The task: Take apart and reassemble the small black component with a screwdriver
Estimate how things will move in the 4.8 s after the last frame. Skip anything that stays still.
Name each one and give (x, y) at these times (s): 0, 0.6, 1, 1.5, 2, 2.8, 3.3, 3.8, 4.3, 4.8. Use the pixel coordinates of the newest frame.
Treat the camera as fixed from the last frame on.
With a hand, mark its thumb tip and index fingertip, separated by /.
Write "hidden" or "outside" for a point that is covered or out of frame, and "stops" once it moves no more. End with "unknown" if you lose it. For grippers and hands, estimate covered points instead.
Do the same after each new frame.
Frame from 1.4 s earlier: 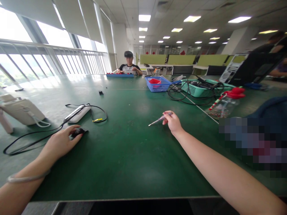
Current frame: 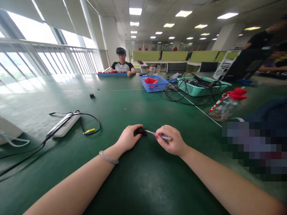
slim screwdriver with clear handle: (159, 136) (155, 143) (156, 142) (156, 142) (151, 151) (154, 146) (156, 144) (162, 131) (160, 135) (160, 141)
right hand: (157, 136)/(157, 138) (154, 145)/(152, 146) (155, 144)/(153, 145) (156, 144)/(152, 143) (146, 158)/(150, 153) (149, 148)/(151, 147) (151, 145)/(152, 146) (159, 127)/(159, 132) (155, 132)/(157, 137) (154, 139)/(156, 144)

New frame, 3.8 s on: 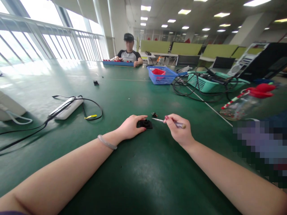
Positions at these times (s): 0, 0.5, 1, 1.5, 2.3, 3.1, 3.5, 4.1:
slim screwdriver with clear handle: (169, 122) (165, 126) (165, 132) (165, 129) (168, 118) (168, 121) (169, 122) (161, 127)
black component housing: (145, 124) (145, 124) (144, 124) (145, 124) (145, 123) (145, 126) (145, 126) (146, 131)
left hand: (145, 128)/(148, 116) (146, 129)/(149, 118) (145, 129)/(149, 119) (146, 129)/(149, 119) (138, 117)/(142, 109) (149, 132)/(151, 119) (147, 132)/(151, 121) (149, 134)/(152, 129)
right hand: (165, 118)/(165, 123) (160, 122)/(161, 128) (159, 129)/(160, 135) (160, 128)/(160, 131) (164, 117)/(164, 118) (167, 115)/(165, 122) (164, 117)/(165, 125) (155, 126)/(156, 128)

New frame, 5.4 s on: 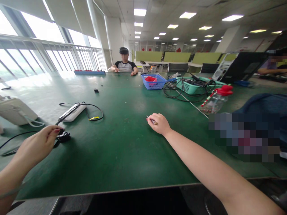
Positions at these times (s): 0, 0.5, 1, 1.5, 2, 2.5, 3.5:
black component housing: (64, 137) (76, 131) (80, 131) (80, 131) (79, 131) (80, 131) (80, 128)
thin black cover piece: (56, 141) (63, 132) (69, 125) (77, 126) hidden hidden hidden
left hand: (59, 130)/(60, 130) (70, 137)/(71, 135) (71, 126)/(69, 124) (78, 121)/(77, 126) (78, 124)/(75, 128) (75, 125)/(69, 126) (80, 129)/(83, 117)

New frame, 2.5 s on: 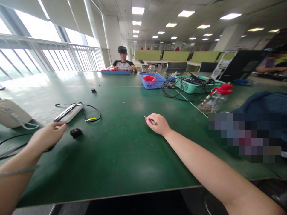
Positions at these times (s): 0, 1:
left hand: (69, 127)/(64, 128) (75, 131)/(79, 118)

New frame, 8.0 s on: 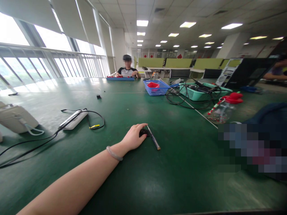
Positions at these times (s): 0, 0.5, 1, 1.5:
shiny purple wrapper: hidden hidden (216, 163) (164, 164)
left hand: (145, 135)/(148, 125) (146, 135)/(148, 125) (151, 134)/(155, 128) (159, 160)/(162, 156)

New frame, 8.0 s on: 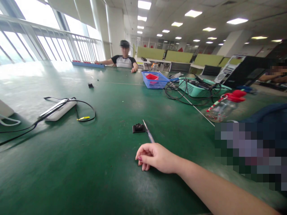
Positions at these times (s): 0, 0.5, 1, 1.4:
slim screwdriver with clear handle: (149, 134) (149, 134) (151, 129) (155, 116)

